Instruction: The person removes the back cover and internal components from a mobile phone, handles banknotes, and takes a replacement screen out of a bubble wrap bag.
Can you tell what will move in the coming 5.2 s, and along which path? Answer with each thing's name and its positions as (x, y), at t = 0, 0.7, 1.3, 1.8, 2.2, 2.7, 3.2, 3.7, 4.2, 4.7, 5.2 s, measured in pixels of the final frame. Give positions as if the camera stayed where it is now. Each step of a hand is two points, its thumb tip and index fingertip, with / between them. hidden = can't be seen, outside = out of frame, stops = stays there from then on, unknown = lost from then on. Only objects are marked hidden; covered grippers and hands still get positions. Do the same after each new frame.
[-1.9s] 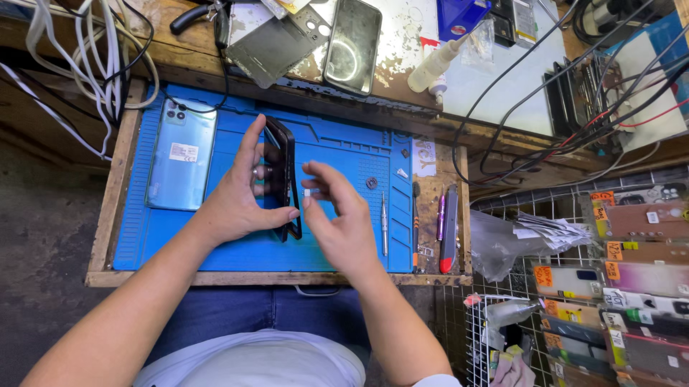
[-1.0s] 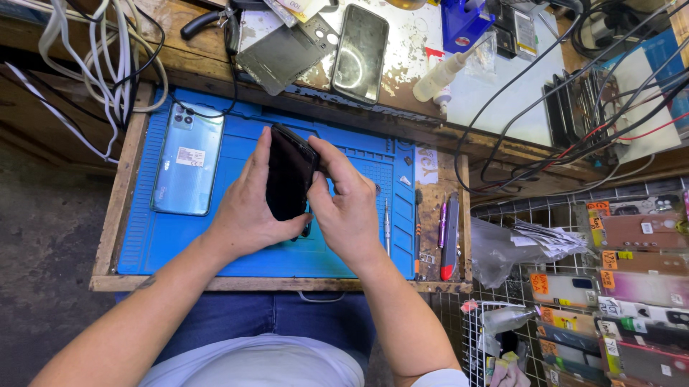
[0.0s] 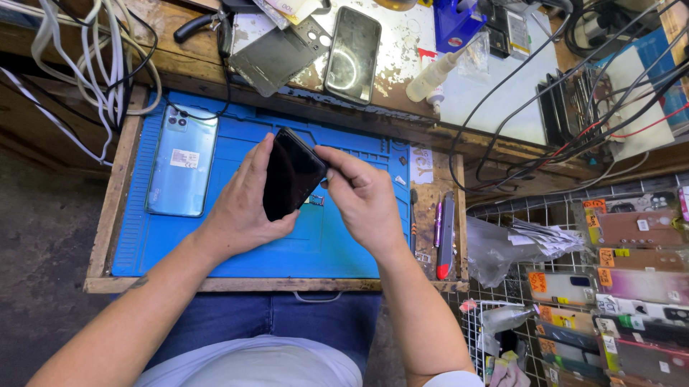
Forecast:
smartphone body with exposed battery and circuit board: (292, 175) (271, 186) (265, 186) (262, 186) (263, 188) (275, 188) (281, 187) (283, 189) (283, 186) (283, 185) (288, 180)
black plastic phone midframe: (312, 177) (279, 188) (270, 186) (267, 185) (268, 186) (277, 186) (284, 185) (285, 187) (286, 184) (296, 182) (303, 183)
left hand: (294, 214)/(265, 133) (269, 191)/(300, 158) (247, 168)/(299, 160) (244, 165)/(298, 159) (249, 166)/(300, 160) (262, 166)/(301, 171) (266, 163)/(303, 164) (264, 165)/(301, 168) (262, 160)/(298, 161) (269, 170)/(300, 159) (293, 207)/(297, 154)
right hand: (328, 173)/(317, 150) (315, 151)/(311, 129) (308, 164)/(311, 132) (304, 157)/(316, 149) (306, 159)/(321, 155) (315, 157)/(329, 152) (315, 153)/(329, 150) (316, 155)/(330, 150) (327, 154)/(329, 146) (340, 158)/(338, 148) (342, 156)/(339, 149)

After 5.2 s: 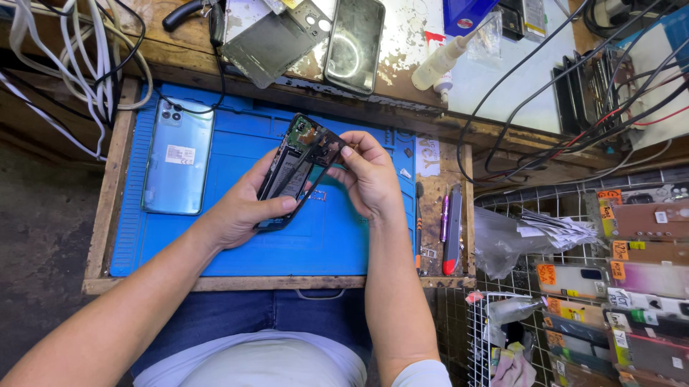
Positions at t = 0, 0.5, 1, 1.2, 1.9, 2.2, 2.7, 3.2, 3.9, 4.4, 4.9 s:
smartphone body with exposed battery and circuit board: (289, 174) (273, 159) (263, 153) (263, 153) (265, 155) (265, 155) (263, 153) (265, 154) stops
black plastic phone midframe: (305, 176) (328, 177) (345, 187) (352, 192) (311, 240) (312, 240) (296, 244) stops
left hand: (294, 202)/(298, 147) (247, 151)/(288, 136) (228, 146)/(274, 130) (229, 145)/(275, 129) (221, 146)/(277, 129) (221, 145)/(278, 129) (212, 143)/(275, 128) (212, 143)/(277, 130) (211, 145)/(280, 130) stops
right hand: (345, 148)/(342, 140) (376, 146)/(370, 140) (397, 169)/(392, 161) (404, 176)/(400, 165) (279, 293)/(268, 273) (285, 277)/(279, 261) (288, 236)/(286, 224) (286, 232)/(290, 227) (286, 232)/(289, 227) (286, 231)/(289, 225) (292, 230)/(291, 225)

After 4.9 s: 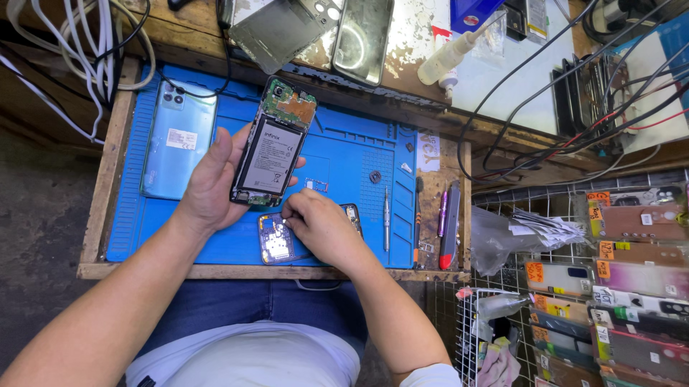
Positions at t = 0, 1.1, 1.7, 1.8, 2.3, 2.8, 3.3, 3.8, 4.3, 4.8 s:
smartphone body with exposed battery and circuit board: (273, 144) (270, 143) (265, 166) (261, 176) (263, 187) (253, 186) stops
black plastic phone midframe: (289, 236) (289, 236) (308, 232) (311, 223) (325, 240) (315, 215) (320, 216) (315, 213) (345, 190) (332, 192)
left hand: (214, 129)/(286, 120) (220, 131)/(287, 120) (256, 157)/(271, 148) (247, 171)/(253, 156) (249, 204)/(235, 172) (272, 226)/(276, 193) (279, 230)/(284, 196) (280, 234)/(291, 192) (351, 217)/(353, 194) (343, 217)/(343, 206)
right hand: (289, 221)/(288, 216) (289, 221)/(291, 216) (314, 215)/(315, 208) (323, 215)/(326, 208) (316, 257)/(317, 261) (301, 250)/(304, 249) (301, 256)/(295, 239) (306, 244)/(309, 230) (370, 221)/(365, 203) (356, 218)/(353, 205)

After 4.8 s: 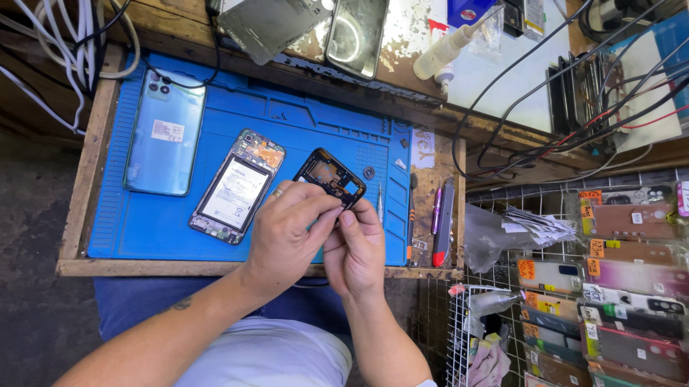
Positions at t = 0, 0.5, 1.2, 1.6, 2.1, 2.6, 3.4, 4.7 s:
smartphone body with exposed battery and circuit board: (238, 187) (238, 187) (238, 187) (238, 187) (238, 187) (238, 187) (241, 183) (252, 190)
black plastic phone midframe: (324, 188) (322, 195) (372, 202) (328, 228) (330, 221) stops
left hand: (336, 213)/(336, 203) (327, 218)/(327, 212) (244, 196)/(248, 188) (218, 189)/(228, 188) (239, 185)/(246, 188) (252, 197)/(262, 200) (262, 219)/(238, 163) (246, 169)/(251, 161)
right hand: (349, 214)/(346, 201) (350, 213)/(346, 202) (381, 229)/(386, 217) (309, 253)/(314, 239) (282, 212)/(281, 201) (263, 202)/(259, 193) (259, 161)/(256, 153) (261, 163)/(265, 160)

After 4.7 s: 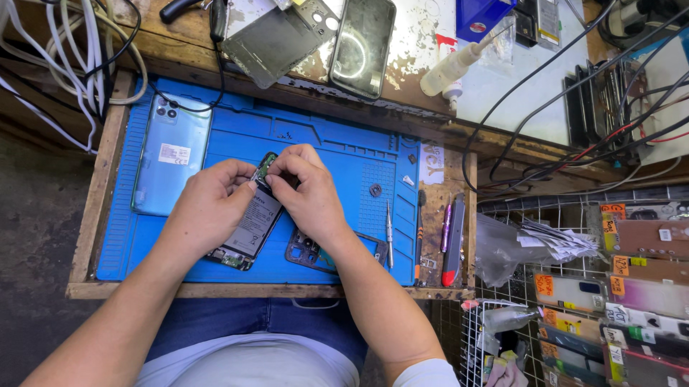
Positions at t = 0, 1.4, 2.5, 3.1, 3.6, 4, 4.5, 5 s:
smartphone body with exposed battery and circuit board: (254, 215) (254, 220) (254, 222) (259, 208) (266, 195) stops
left hand: (254, 184)/(260, 175) (256, 179)/(256, 180) (259, 182)/(261, 181) (255, 175)/(256, 175) (245, 168)/(253, 164) (245, 169)/(252, 163) (250, 170)/(255, 167) (255, 174)/(264, 170)
right hand: (269, 178)/(273, 175) (267, 184)/(268, 179) (265, 188)/(270, 186) (296, 169)/(298, 160) (292, 166)/(291, 145) (291, 166)/(290, 144) (265, 188)/(272, 170) (266, 184)/(269, 172)

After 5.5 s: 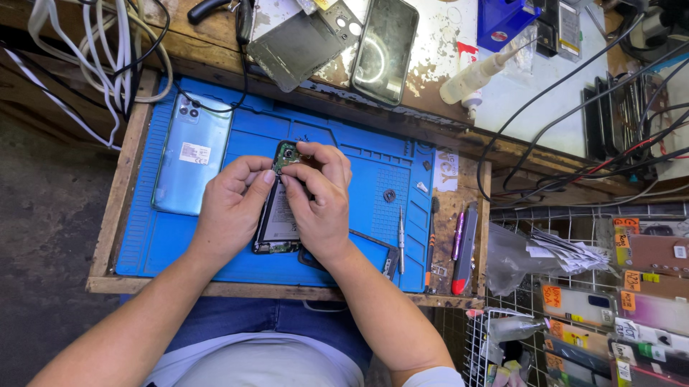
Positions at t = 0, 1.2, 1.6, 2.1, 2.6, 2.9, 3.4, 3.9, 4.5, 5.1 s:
right hand: (285, 180)/(286, 170) (302, 168)/(312, 138) (284, 174)/(305, 141) (285, 178)/(306, 143) stops

